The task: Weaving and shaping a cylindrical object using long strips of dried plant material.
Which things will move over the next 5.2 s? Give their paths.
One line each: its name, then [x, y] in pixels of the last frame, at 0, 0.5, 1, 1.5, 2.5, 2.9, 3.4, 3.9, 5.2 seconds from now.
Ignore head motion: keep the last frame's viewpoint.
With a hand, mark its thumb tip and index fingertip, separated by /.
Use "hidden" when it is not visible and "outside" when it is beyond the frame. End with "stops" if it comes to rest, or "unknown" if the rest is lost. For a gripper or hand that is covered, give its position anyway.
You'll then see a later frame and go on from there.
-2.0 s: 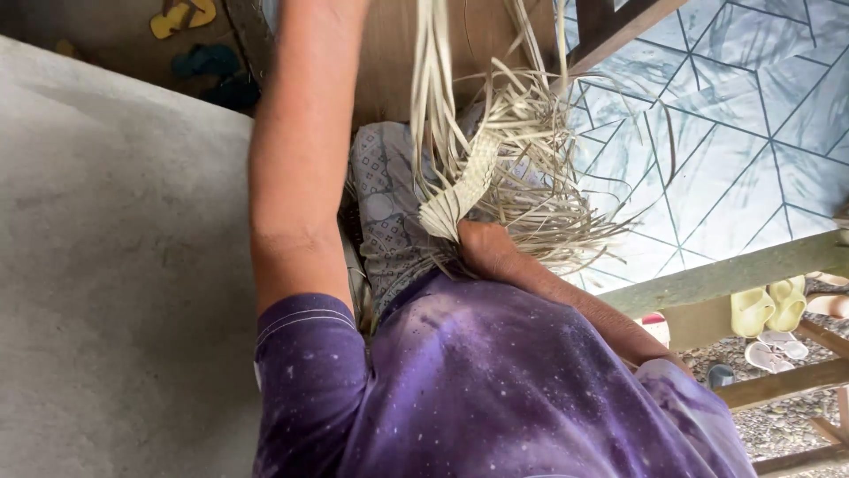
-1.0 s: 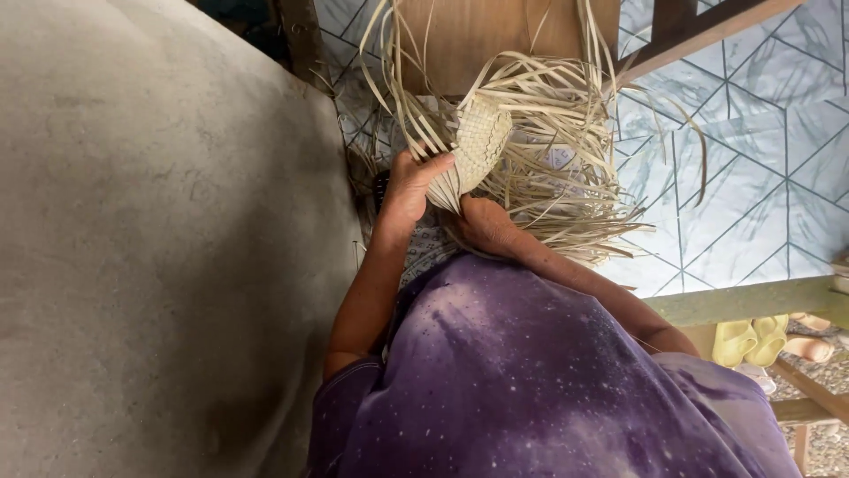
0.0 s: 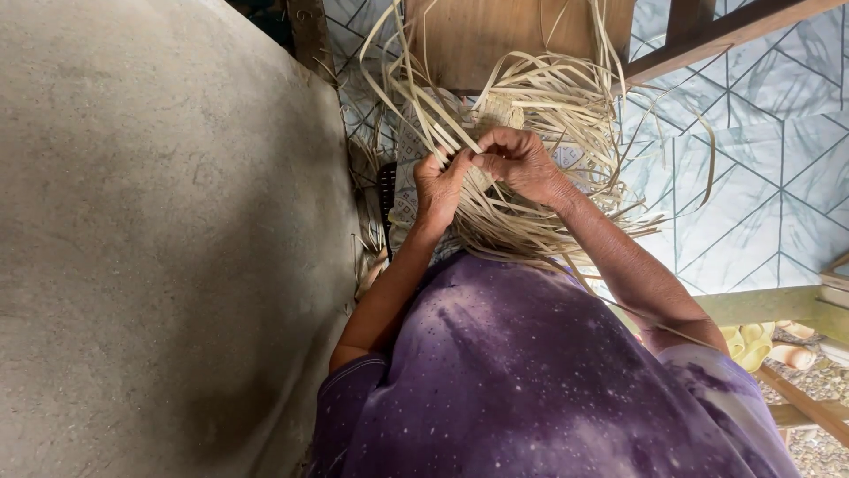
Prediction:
partly woven straw piece with long loose strips: [488, 149] [490, 150] [484, 152] [483, 151] [483, 155] [484, 156] [481, 168] stops
left hand: [468, 152]/[469, 146] [463, 148]/[457, 155] [419, 184]/[429, 204] [444, 167]/[435, 175] [449, 175]/[447, 175] [451, 176]/[447, 175] [454, 175]/[446, 177] [448, 175]/[443, 173] [442, 169]/[449, 169]
right hand: [472, 163]/[476, 153] [456, 197]/[450, 185] [465, 178]/[472, 188] [468, 179]/[476, 190] [462, 232]/[473, 180] [469, 207]/[479, 179] [443, 166]/[438, 163] [439, 171]/[437, 170] [453, 170]/[444, 170]

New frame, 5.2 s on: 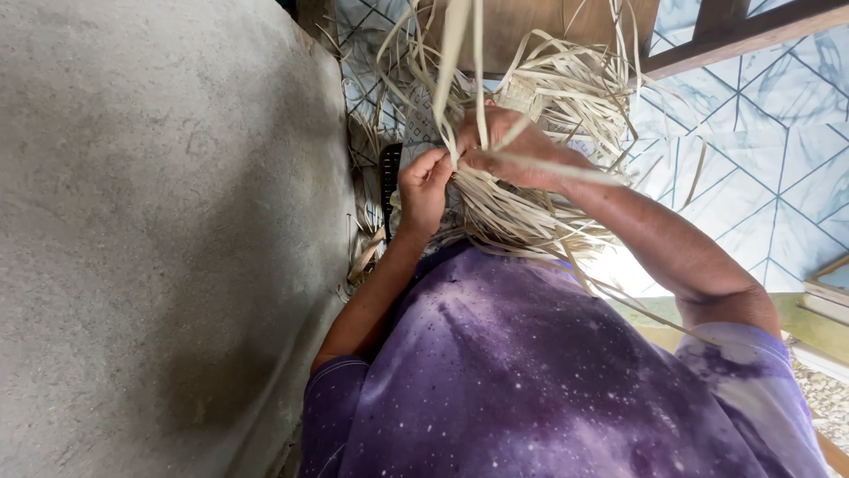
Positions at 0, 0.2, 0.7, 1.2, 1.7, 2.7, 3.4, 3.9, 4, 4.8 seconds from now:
left hand: [450, 157]/[456, 158] [457, 156]/[456, 154] [464, 162]/[463, 163] [465, 161]/[465, 153] [472, 166]/[464, 171] [454, 157]/[457, 151] [463, 157]/[465, 149] [472, 170]/[474, 164] [466, 162]/[471, 155] [464, 153]/[466, 148]
right hand: [462, 159]/[452, 159] [485, 134]/[481, 135] [456, 150]/[455, 153] [474, 142]/[468, 141] [457, 143]/[452, 144] [473, 149]/[473, 151] [456, 146]/[465, 141] [458, 133]/[466, 138] [456, 133]/[465, 136] [488, 161]/[489, 144]

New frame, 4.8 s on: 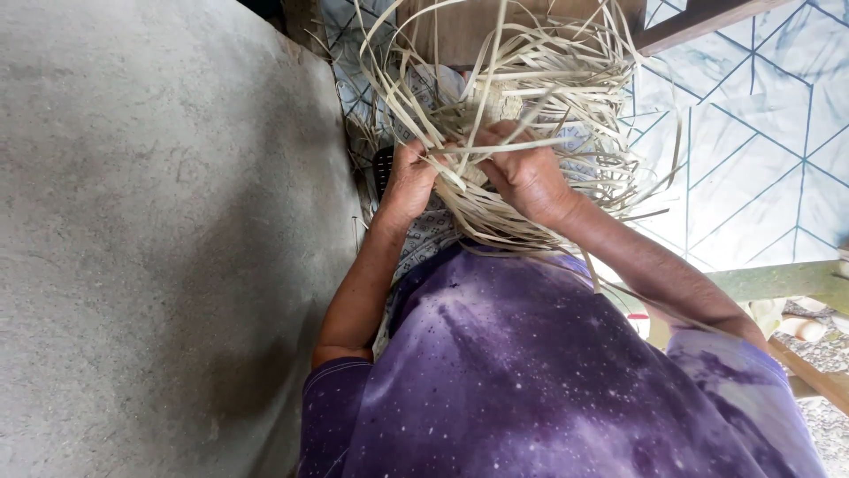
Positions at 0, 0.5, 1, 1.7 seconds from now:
right hand: [477, 159]/[477, 142] [468, 133]/[468, 141] [447, 129]/[450, 135] [456, 147]/[449, 141]

